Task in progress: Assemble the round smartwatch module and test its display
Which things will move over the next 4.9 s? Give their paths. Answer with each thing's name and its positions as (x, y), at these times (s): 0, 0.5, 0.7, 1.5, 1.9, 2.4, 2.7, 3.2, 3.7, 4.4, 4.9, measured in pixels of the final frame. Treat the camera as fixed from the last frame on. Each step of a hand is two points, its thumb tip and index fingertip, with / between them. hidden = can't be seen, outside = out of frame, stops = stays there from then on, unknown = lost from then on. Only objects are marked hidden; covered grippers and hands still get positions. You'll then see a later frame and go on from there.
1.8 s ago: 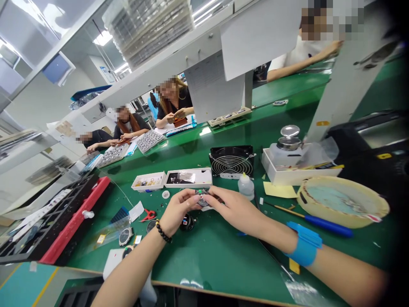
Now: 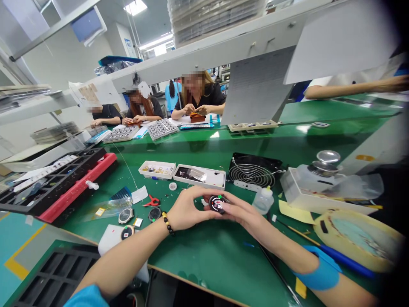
right hand: (221, 201)/(208, 192) (217, 208)/(207, 196) (220, 209)/(208, 198) (218, 208)/(208, 200) (218, 207)/(207, 199) (221, 197)/(209, 201) (218, 205)/(209, 201) (218, 204)/(208, 201) (218, 207)/(208, 202) (219, 200)/(208, 200) (219, 200)/(207, 198)

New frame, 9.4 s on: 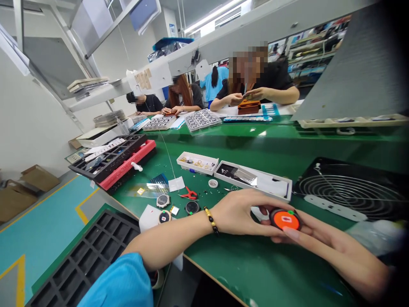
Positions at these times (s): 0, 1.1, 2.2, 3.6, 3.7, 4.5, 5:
round smartwatch module with display: (285, 220) (287, 221) (287, 220) (290, 224) stops
left hand: (288, 235)/(293, 211) (292, 237)/(297, 211) (292, 237)/(298, 212) (294, 243)/(303, 215) (293, 242)/(303, 215) (291, 237)/(305, 217) (287, 235)/(305, 220)

